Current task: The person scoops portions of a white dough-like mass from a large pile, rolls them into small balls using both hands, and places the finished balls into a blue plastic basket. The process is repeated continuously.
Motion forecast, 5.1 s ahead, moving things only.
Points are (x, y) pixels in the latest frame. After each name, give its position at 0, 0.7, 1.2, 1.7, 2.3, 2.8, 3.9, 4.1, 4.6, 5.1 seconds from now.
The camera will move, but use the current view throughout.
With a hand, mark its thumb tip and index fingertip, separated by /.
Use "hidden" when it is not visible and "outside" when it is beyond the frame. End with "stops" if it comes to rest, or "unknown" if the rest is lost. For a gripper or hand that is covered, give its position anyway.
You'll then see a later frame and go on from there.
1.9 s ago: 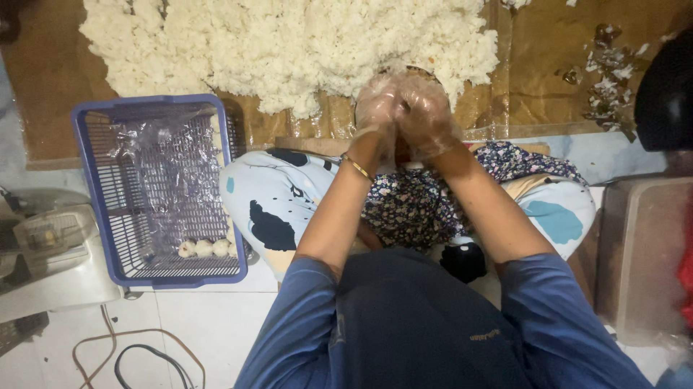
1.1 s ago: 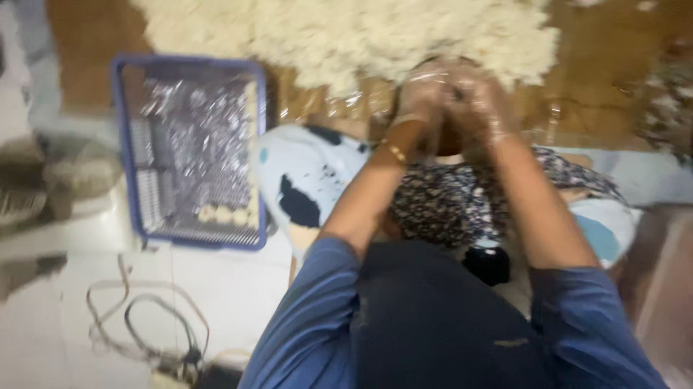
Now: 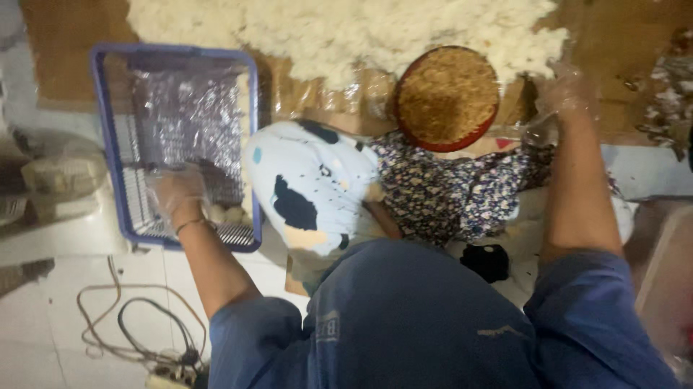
white rice ball: hidden hidden hidden (427, 96) (419, 76) (442, 86) (448, 75) (447, 56) (444, 84) (448, 76)
left hand: (185, 163)/(170, 169) (421, 56)/(421, 50) (407, 71)/(405, 67) (428, 47)/(457, 52) (424, 63)/(416, 52) (438, 68)/(457, 59) (443, 54)/(445, 60) (434, 44)/(447, 53) (450, 40)/(447, 44) (444, 41)/(465, 53)
right hand: (538, 74)/(541, 65) (510, 75)/(510, 73) (508, 73)/(510, 69) (420, 86)/(417, 82) (452, 99)/(448, 93) (447, 77)/(443, 71) (464, 39)/(458, 39) (454, 62)/(450, 44) (440, 78)/(434, 81) (448, 75)/(441, 63)

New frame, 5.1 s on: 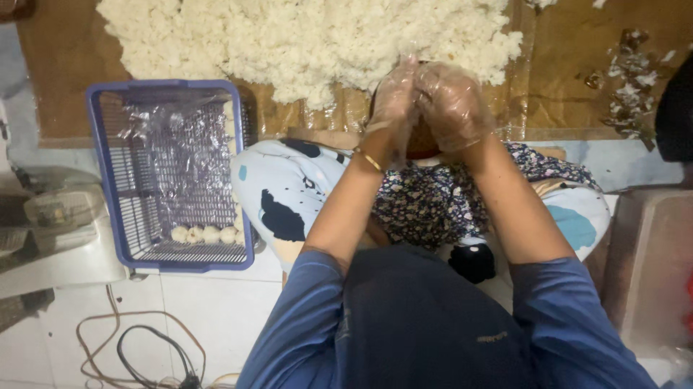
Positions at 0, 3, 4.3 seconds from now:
white rice ball: (417, 89) (165, 230) (165, 230)
left hand: (412, 58)/(433, 67) (216, 197)/(215, 187) (409, 53)/(421, 46)
right hand: (417, 88)/(408, 78) (505, 86)/(511, 81) (456, 72)/(461, 70)

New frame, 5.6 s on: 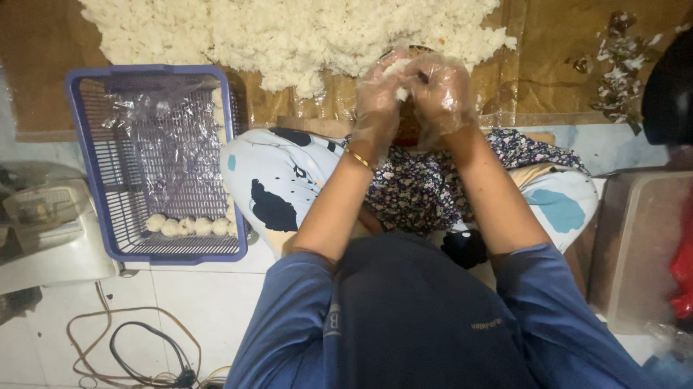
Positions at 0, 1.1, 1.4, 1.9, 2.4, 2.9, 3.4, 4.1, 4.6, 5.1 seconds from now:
white rice ball: (400, 82) (397, 80) (403, 84) (404, 79) (405, 55) (405, 82) (405, 82) (405, 75) (374, 50) (175, 205)
left hand: (400, 72)/(401, 52) (378, 61)/(390, 62) (390, 46)/(408, 59) (395, 40)/(410, 47) (397, 45)/(412, 53) (406, 55)/(401, 56) (392, 43)/(415, 52) (392, 47)/(416, 61) (375, 50)/(376, 28) (181, 202)/(177, 207)
right hand: (406, 74)/(407, 74) (422, 77)/(409, 72) (389, 89)/(394, 62) (400, 73)/(402, 66) (407, 59)/(402, 43) (410, 64)/(406, 67) (402, 65)/(396, 65) (414, 78)/(415, 67) (467, 56)/(467, 52) unknown

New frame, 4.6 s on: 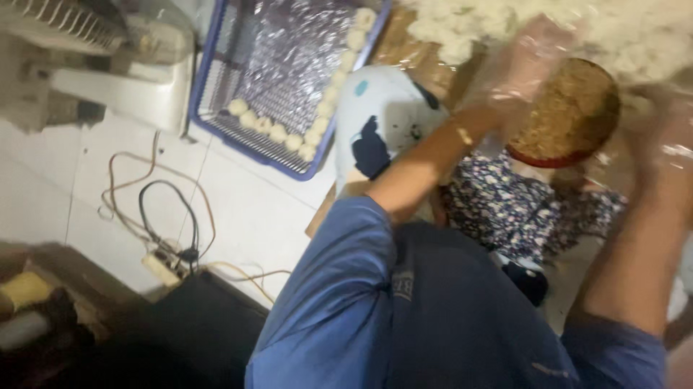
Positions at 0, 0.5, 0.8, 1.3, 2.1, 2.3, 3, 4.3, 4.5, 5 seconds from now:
white rice ball: (539, 49) (252, 100) (258, 87) (268, 95) (246, 109) stops
left hand: (542, 49)/(559, 27) (260, 99)/(252, 102) (264, 118)/(241, 106) (280, 126)/(269, 118) (251, 119)/(235, 103) (246, 105)/(237, 101) (483, 59)/(484, 45) (479, 40)/(497, 46) (480, 43)/(501, 49) (482, 46)/(504, 53)

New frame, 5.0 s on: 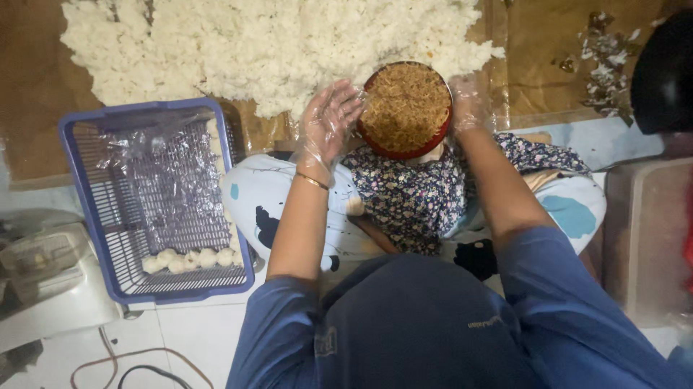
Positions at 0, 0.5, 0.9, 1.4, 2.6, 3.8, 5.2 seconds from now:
white rice ball: hidden (432, 91) (380, 108) (379, 100) (396, 104) (208, 126) (223, 235)
left hand: (325, 89)/(346, 83) (365, 82)/(385, 77) (363, 86)/(377, 84) (376, 95)/(378, 84) (384, 71)/(398, 77) (227, 129)/(214, 116) (375, 65)/(408, 69)
right hand: (449, 79)/(454, 74) (423, 99)/(415, 85) (389, 110)/(390, 96) (411, 107)/(409, 104) (393, 76)/(397, 76) (464, 61)/(474, 43) (387, 103)/(384, 90)

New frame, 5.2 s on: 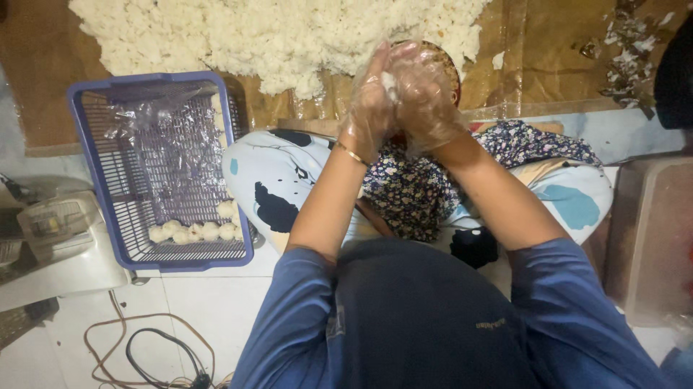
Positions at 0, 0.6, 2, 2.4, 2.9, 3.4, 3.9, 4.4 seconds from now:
white rice ball: (389, 84) (389, 82) (405, 74) (400, 50) (408, 79) (406, 77) (233, 95) (215, 209)
left hand: (383, 44)/(417, 48) (386, 63)/(386, 54) (399, 68)/(399, 49) (391, 44)/(407, 41) (402, 53)/(405, 52) (402, 38)/(418, 46) (258, 94)/(250, 84) (225, 199)/(216, 202)
right hand: (391, 84)/(388, 70) (420, 91)/(419, 87) (386, 77)/(390, 66) (421, 54)/(405, 46) (407, 72)/(401, 66) (400, 65)/(396, 61) (488, 27)/(488, 23) (491, 43)/(492, 43)

